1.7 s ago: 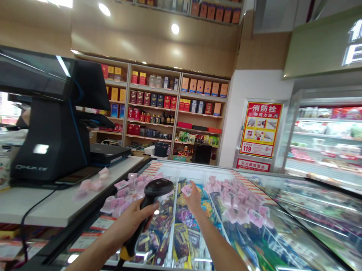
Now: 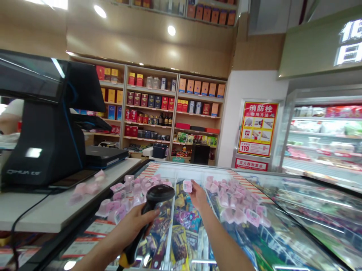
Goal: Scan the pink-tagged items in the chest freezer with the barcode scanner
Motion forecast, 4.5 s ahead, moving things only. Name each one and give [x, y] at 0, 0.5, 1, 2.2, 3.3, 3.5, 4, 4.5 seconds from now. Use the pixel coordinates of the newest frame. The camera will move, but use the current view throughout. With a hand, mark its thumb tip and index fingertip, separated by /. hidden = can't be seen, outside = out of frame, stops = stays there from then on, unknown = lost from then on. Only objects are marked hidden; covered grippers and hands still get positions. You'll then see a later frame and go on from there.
black and yellow barcode scanner: [148, 213] [146, 210] [137, 206] [156, 207] [142, 208] [139, 205] [146, 204] [152, 204]
small pink jelly cup: hidden hidden hidden hidden [193, 187] [183, 190] hidden hidden
left hand: [161, 210]/[153, 223] [160, 206]/[152, 219] [149, 202]/[143, 214] [168, 200]/[162, 212] [155, 201]/[148, 215] [151, 201]/[142, 216] unknown
right hand: [192, 182]/[191, 181] [192, 184]/[191, 182] [170, 189]/[173, 183] [208, 187]/[208, 183] [190, 188]/[193, 184] [185, 189]/[187, 183] [195, 183]/[196, 175] [202, 182]/[199, 182]

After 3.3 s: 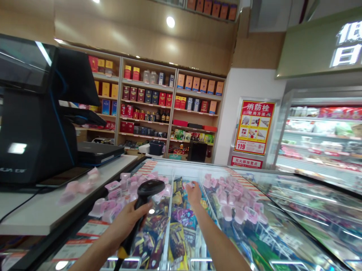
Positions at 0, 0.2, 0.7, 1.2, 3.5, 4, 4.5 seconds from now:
black and yellow barcode scanner: [140, 209] [137, 205] [144, 204] [150, 203] hidden hidden [186, 193]
small pink jelly cup: [191, 185] [181, 188] hidden hidden hidden hidden hidden
right hand: [188, 185]/[191, 182] [183, 187]/[185, 181] [193, 180]/[195, 173] [200, 180]/[198, 180] [210, 177]/[211, 178] [223, 175]/[222, 175] [221, 180]/[223, 184]

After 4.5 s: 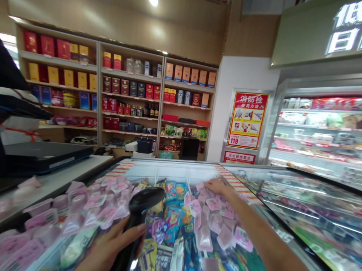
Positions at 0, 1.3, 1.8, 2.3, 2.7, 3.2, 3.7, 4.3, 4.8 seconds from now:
black and yellow barcode scanner: [137, 221] [163, 242] [160, 258] [219, 252] [231, 269] outside [164, 249] [225, 228] [226, 232]
small pink jelly cup: hidden [137, 197] [126, 194] [113, 191] hidden hidden hidden hidden hidden
small pink jelly cup: hidden hidden hidden hidden [201, 214] [157, 203] [114, 192] hidden hidden
left hand: [145, 227]/[144, 236] [136, 193]/[137, 191] unknown
right hand: [206, 184]/[208, 188] [164, 224]/[157, 239] [162, 233]/[154, 251] [216, 230]/[210, 239] [230, 242]/[221, 246] [179, 242]/[169, 255] [163, 226]/[157, 240] [222, 211]/[219, 217] [226, 214]/[219, 220]

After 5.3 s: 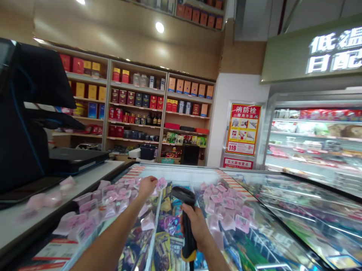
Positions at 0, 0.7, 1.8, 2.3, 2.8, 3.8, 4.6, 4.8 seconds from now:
black and yellow barcode scanner: [187, 218] [211, 212] [208, 219] [187, 222] [201, 210] [205, 219] [209, 211] [226, 209]
small pink jelly cup: hidden hidden [174, 188] [159, 186] [140, 184] hidden hidden hidden
small pink jelly cup: hidden hidden hidden hidden hidden [173, 184] [139, 182] hidden
left hand: [159, 181]/[157, 180] [156, 185]/[156, 180] [169, 186]/[172, 186] [154, 185]/[162, 188] [146, 182]/[144, 181] [170, 181]/[172, 181] [140, 180]/[138, 178] [149, 182]/[147, 174]
right hand: [185, 203]/[181, 214] [208, 199]/[205, 209] [207, 204]/[202, 211] [186, 203]/[180, 214] [199, 196]/[197, 203] [203, 202]/[199, 213] [206, 197]/[203, 204] [224, 196]/[221, 203]

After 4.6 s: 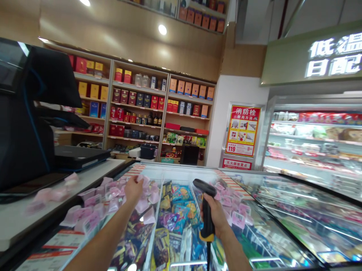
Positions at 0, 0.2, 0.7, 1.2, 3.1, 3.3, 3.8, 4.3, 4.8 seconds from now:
black and yellow barcode scanner: [207, 206] [222, 206] [235, 210] [221, 213] [235, 213] [227, 213] [197, 212] [189, 207] [171, 201]
small pink jelly cup: hidden hidden [209, 202] [188, 188] hidden hidden hidden hidden hidden
small pink jelly cup: hidden hidden hidden hidden [207, 193] [197, 188] [170, 179] [147, 182] hidden
left hand: [142, 177]/[140, 176] [150, 179]/[149, 172] [212, 203]/[211, 197] [185, 183]/[184, 183] [209, 192]/[207, 190] [198, 185]/[197, 184] [165, 178]/[166, 177] [151, 179]/[149, 176] [173, 185]/[179, 194]
right hand: [205, 193]/[202, 200] [221, 193]/[218, 200] [233, 198]/[229, 204] [220, 200]/[215, 206] [234, 198]/[230, 205] [226, 198]/[221, 204] [196, 196]/[192, 206] [188, 191]/[184, 202] [176, 186]/[171, 188]

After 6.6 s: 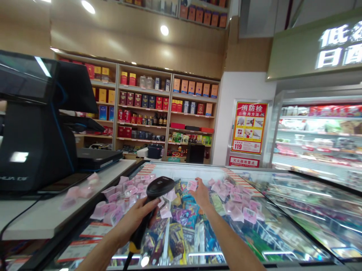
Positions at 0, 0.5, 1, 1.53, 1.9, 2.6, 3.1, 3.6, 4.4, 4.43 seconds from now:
black and yellow barcode scanner: [150, 205] [130, 207] [147, 204] [151, 206] [166, 210] [149, 205] [158, 205] [157, 207] [152, 206] [153, 206]
small pink jelly cup: [192, 184] [175, 186] hidden hidden hidden hidden hidden hidden hidden hidden
small pink jelly cup: hidden hidden hidden [211, 190] [198, 186] [179, 188] hidden hidden hidden hidden
small pink jelly cup: hidden hidden hidden hidden hidden hidden hidden [202, 185] [190, 188] [189, 188]
left hand: [160, 200]/[157, 212] [141, 202]/[137, 212] [155, 199]/[151, 212] [161, 198]/[160, 209] [175, 202]/[175, 212] [160, 196]/[157, 211] [168, 197]/[164, 210] [166, 198]/[164, 208] [163, 197]/[162, 208] [163, 197]/[161, 207]
right hand: [191, 191]/[195, 180] [177, 186]/[178, 183] [216, 190]/[216, 185] [212, 193]/[211, 184] [201, 191]/[201, 180] [181, 193]/[183, 183] [208, 191]/[209, 184] [206, 182]/[202, 182] [193, 185]/[193, 182] [192, 186]/[192, 182]

